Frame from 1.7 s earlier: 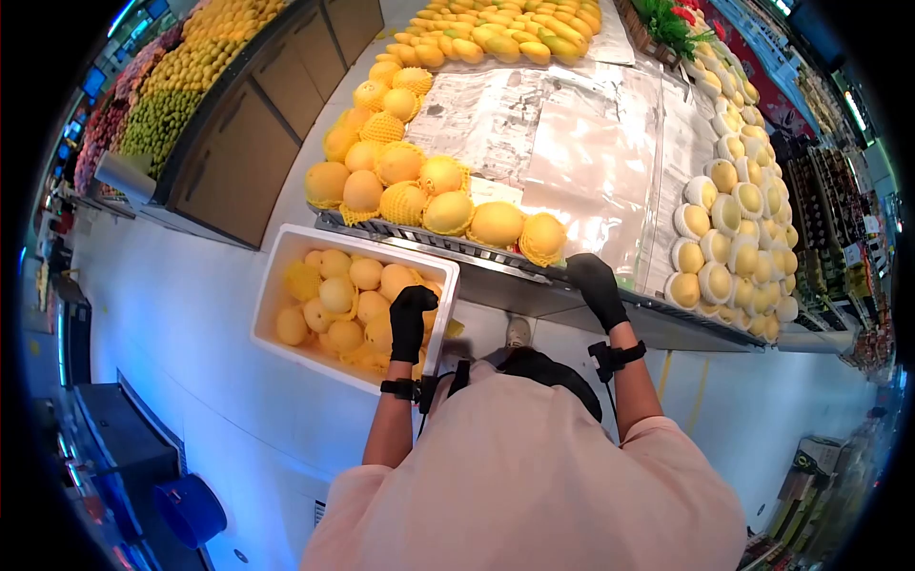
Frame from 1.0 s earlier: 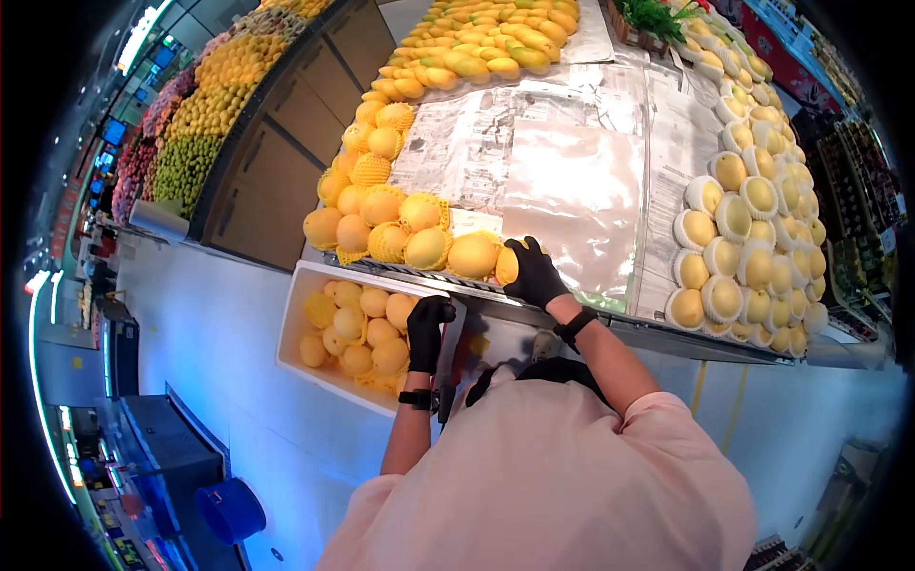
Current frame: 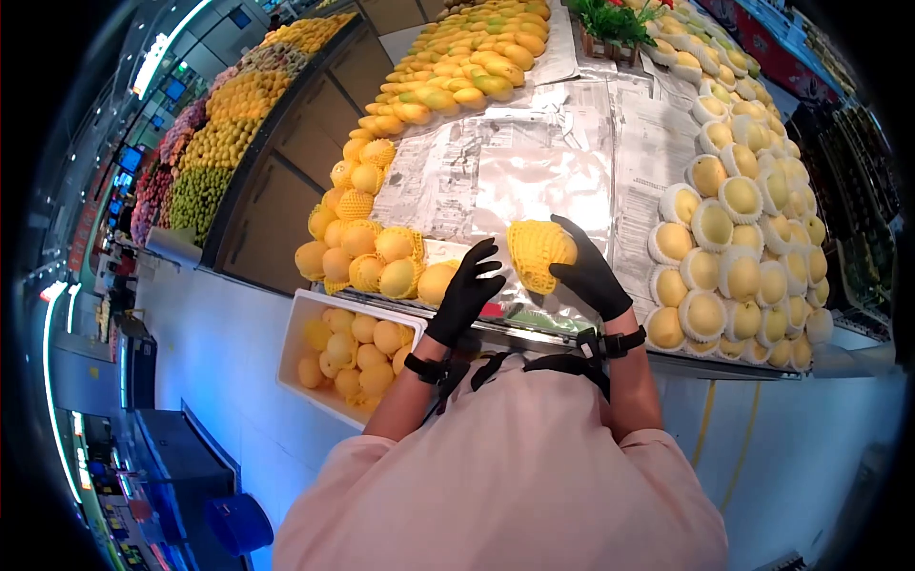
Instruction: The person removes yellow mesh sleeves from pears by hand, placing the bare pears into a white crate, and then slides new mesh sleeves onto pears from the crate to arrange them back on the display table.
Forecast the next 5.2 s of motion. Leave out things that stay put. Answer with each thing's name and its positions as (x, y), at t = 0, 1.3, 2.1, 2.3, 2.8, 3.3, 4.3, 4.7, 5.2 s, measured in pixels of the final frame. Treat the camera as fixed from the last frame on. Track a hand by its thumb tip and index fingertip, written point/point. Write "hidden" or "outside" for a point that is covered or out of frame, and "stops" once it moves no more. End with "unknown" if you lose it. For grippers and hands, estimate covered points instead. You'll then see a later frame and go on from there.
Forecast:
yellow pear: (549, 248) (540, 243) (526, 242) (502, 252) (499, 264) (514, 262) (428, 313) (369, 338) (347, 334)
yellow mesh sleeve: (532, 253) (510, 231) (495, 233) (491, 214) (480, 238) (478, 254) (413, 285) (356, 315) hidden
left hand: (502, 284)/(491, 244) (496, 250)/(487, 227) (473, 250)/(495, 242) (467, 249)/(498, 243) (484, 277)/(481, 244) (467, 273)/(463, 247) (436, 335)/(425, 288) (373, 350)/(361, 325) (351, 340)/(347, 329)
right hand: (547, 271)/(555, 220) (545, 255)/(551, 226) (514, 268)/(537, 218) (505, 273)/(518, 222) (505, 275)/(511, 240) (513, 284)/(528, 239) (434, 334)/(434, 283) (424, 326)/(418, 294) (441, 342)/(444, 319)

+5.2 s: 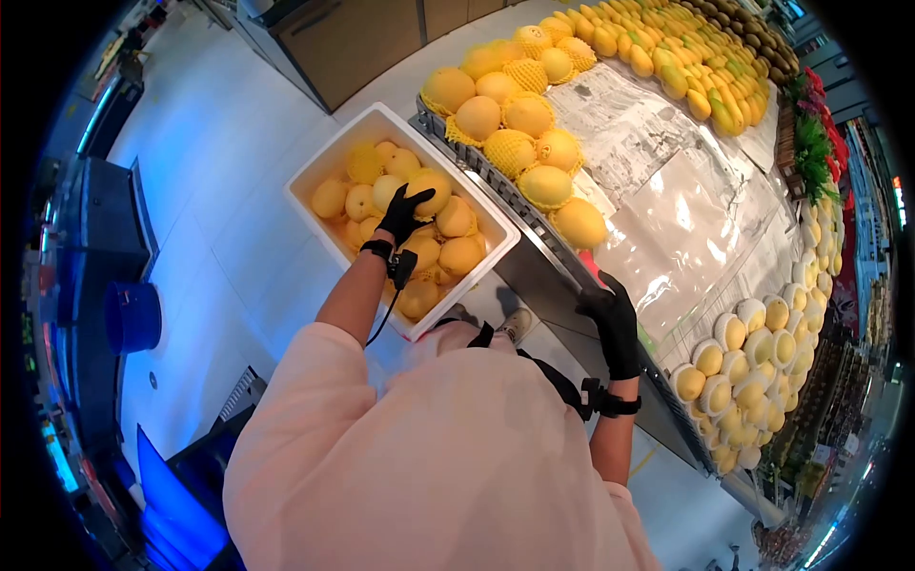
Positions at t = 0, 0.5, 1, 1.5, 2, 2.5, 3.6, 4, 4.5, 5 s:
yellow pear: (579, 223) (579, 223) (579, 223) (579, 223) (579, 220) (585, 218) (637, 233) (677, 247) (683, 266) (703, 278)
yellow mesh sleeve: hidden (560, 226) (560, 226) hidden hidden hidden (626, 234) (680, 231) (719, 243) (716, 236)
left hand: (432, 203)/(426, 185) (435, 197)/(428, 197) (417, 190)/(420, 188) (430, 220)/(435, 214) (440, 226)/(444, 218) (468, 215)/(470, 210) (529, 224)/(531, 216) (644, 222)/(637, 219) (690, 255)/(691, 246) (686, 240)/(694, 241)
right hand: (594, 299)/(599, 275) (594, 321)/(593, 305) (598, 319)/(593, 321) (588, 291)/(609, 272) (565, 243)/(603, 207) (577, 234)/(607, 209) (650, 240)/(642, 226) (671, 267)/(697, 239) (682, 297)/(714, 261) (703, 298)/(721, 272)

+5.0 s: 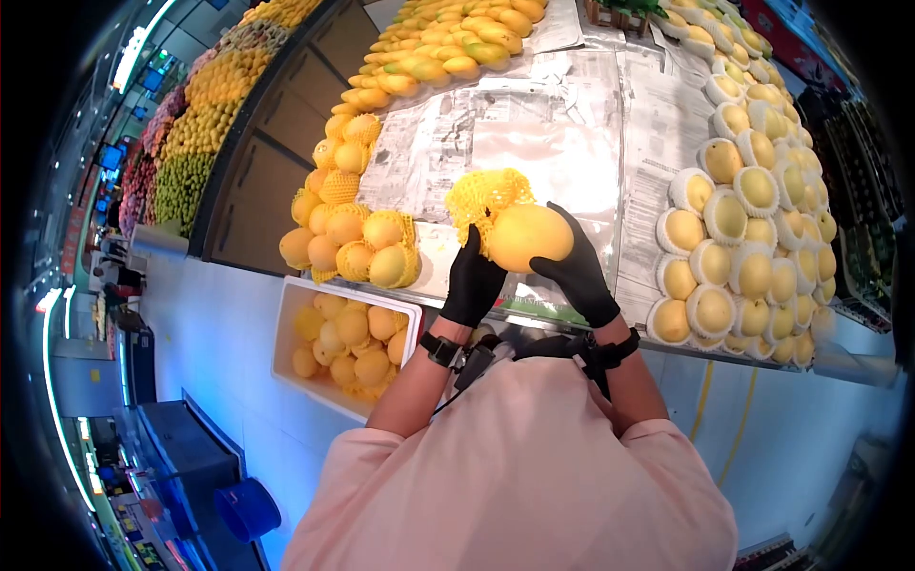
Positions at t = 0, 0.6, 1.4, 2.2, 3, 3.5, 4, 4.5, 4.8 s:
yellow pear: (529, 237) (562, 226) (559, 217) (467, 255) (393, 326) (371, 349) (381, 348) (338, 351) (320, 350)
yellow mesh sleeve: (483, 198) (485, 205) (523, 241) (466, 215) (356, 338) (304, 347) (274, 334) stops
left hand: (470, 227)/(496, 212) (462, 223)/(487, 207) (531, 259)/(530, 221) (459, 273)/(464, 230) (365, 323)/(378, 303) (306, 347)/(312, 342) (298, 338)/(298, 329) (337, 357)/(347, 331) (317, 352)/(324, 334)
right hand: (532, 262)/(549, 210) (574, 249)/(564, 215) (547, 246)/(579, 192) (510, 254)/(513, 234) (398, 345)/(408, 287) (377, 357)/(386, 317) (387, 355)/(397, 318) (352, 369)/(352, 325) (371, 367)/(366, 333)

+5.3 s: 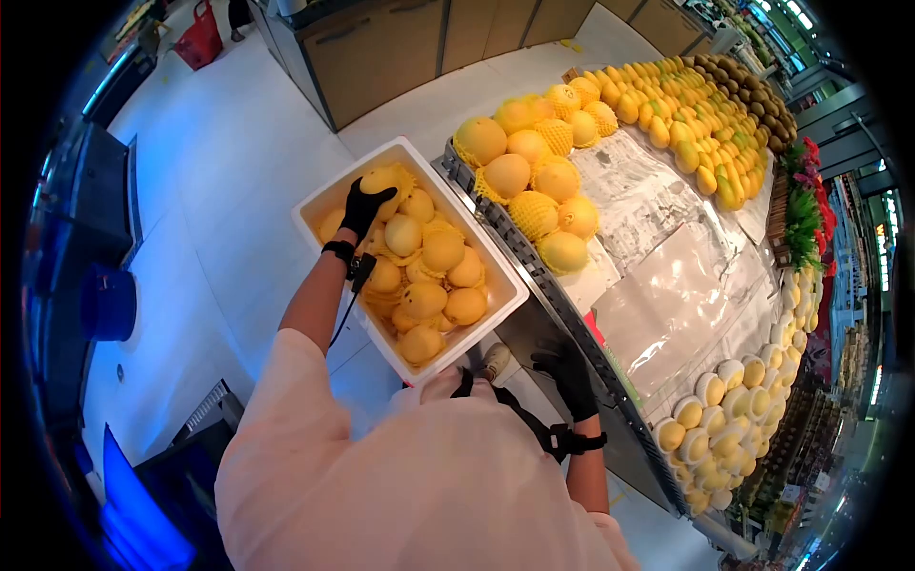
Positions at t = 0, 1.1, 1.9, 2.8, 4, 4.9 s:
yellow pear: (578, 217) (578, 217) (578, 217) (575, 212) (632, 231) (643, 310)
yellow mesh sleeve: (589, 231) (589, 231) (589, 231) hidden (620, 223) (643, 293)
left hand: (395, 190)/(387, 178) (390, 194)/(369, 185) (442, 242)/(448, 242) (496, 304)/(502, 303) (514, 285)/(519, 285) (644, 309)/(638, 287)
right hand: (541, 361)/(550, 331) (553, 368)/(554, 350) (599, 321)/(595, 318) (563, 221)/(589, 196) (658, 237)/(643, 220) (658, 328)/(674, 301)

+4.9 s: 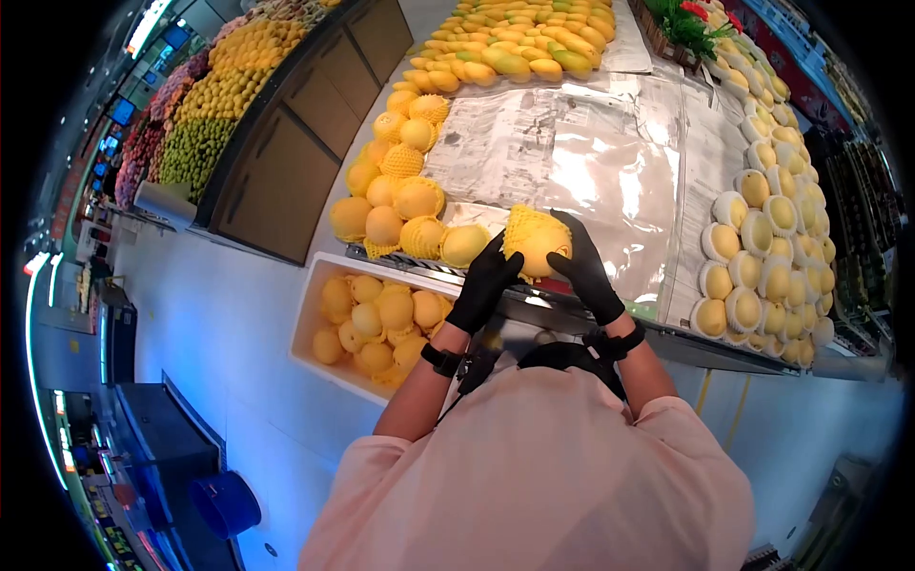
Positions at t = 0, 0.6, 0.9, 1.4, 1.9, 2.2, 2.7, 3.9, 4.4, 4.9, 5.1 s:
yellow pear: (542, 244) (530, 247) (523, 258) (471, 254) (390, 313) (342, 374) (337, 414) (339, 350) (344, 357) stops
yellow mesh sleeve: (526, 231) (527, 213) (537, 223) (530, 259) (519, 266) (453, 296) (348, 358) hidden hidden hidden hidden
left hand: (520, 251)/(515, 232) (542, 278)/(511, 223) (541, 283)/(504, 227) (452, 261)/(485, 247) (377, 322)/(395, 300) (343, 377)/(348, 361) (332, 412)/(333, 401) (338, 337)/(338, 342) (341, 339)/(346, 341) (363, 355)/(354, 346) (353, 348)/(359, 346)
right hand: (547, 256)/(557, 213) (530, 257)/(548, 220) (547, 243)/(552, 232) (545, 239)/(549, 236) (518, 250)/(524, 241) (459, 281)/(462, 271) (380, 347)/(363, 327) (472, 321)/(475, 318) (477, 319)/(480, 321) (486, 300)/(489, 300) (495, 270)/(502, 258)

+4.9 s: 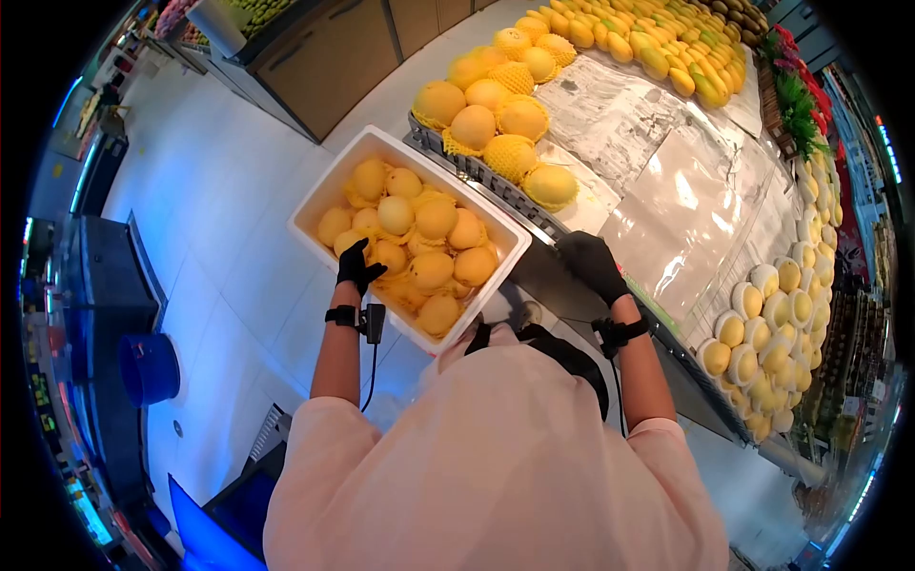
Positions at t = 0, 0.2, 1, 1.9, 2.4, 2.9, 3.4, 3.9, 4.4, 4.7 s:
pale yellow pear: (552, 184) (552, 184) (551, 182) (659, 205) (677, 204) (657, 199) (603, 177) (422, 212) (344, 272) (336, 292)
yellow mesh sleeve: (548, 204) (548, 204) (533, 192) (629, 199) (629, 202) (625, 212) (620, 222) (569, 203) (459, 223) (397, 259)
left hand: (379, 251)/(369, 239) (379, 238)/(383, 239) (464, 261)/(473, 259) (649, 229)/(642, 170) (632, 227)/(630, 171) (657, 230)/(646, 170) (616, 189)/(606, 169) (398, 216)/(429, 203) (320, 278)/(340, 257) (317, 296)/(329, 271)
right hand: (563, 247)/(563, 248) (578, 223)/(588, 215) (547, 204)/(558, 166) (674, 212)/(652, 191) (700, 213)/(679, 195) (655, 223)/(681, 186) (652, 220)/(651, 213) (599, 208)/(597, 193) (481, 219)/(479, 208) (421, 249)/(421, 236)

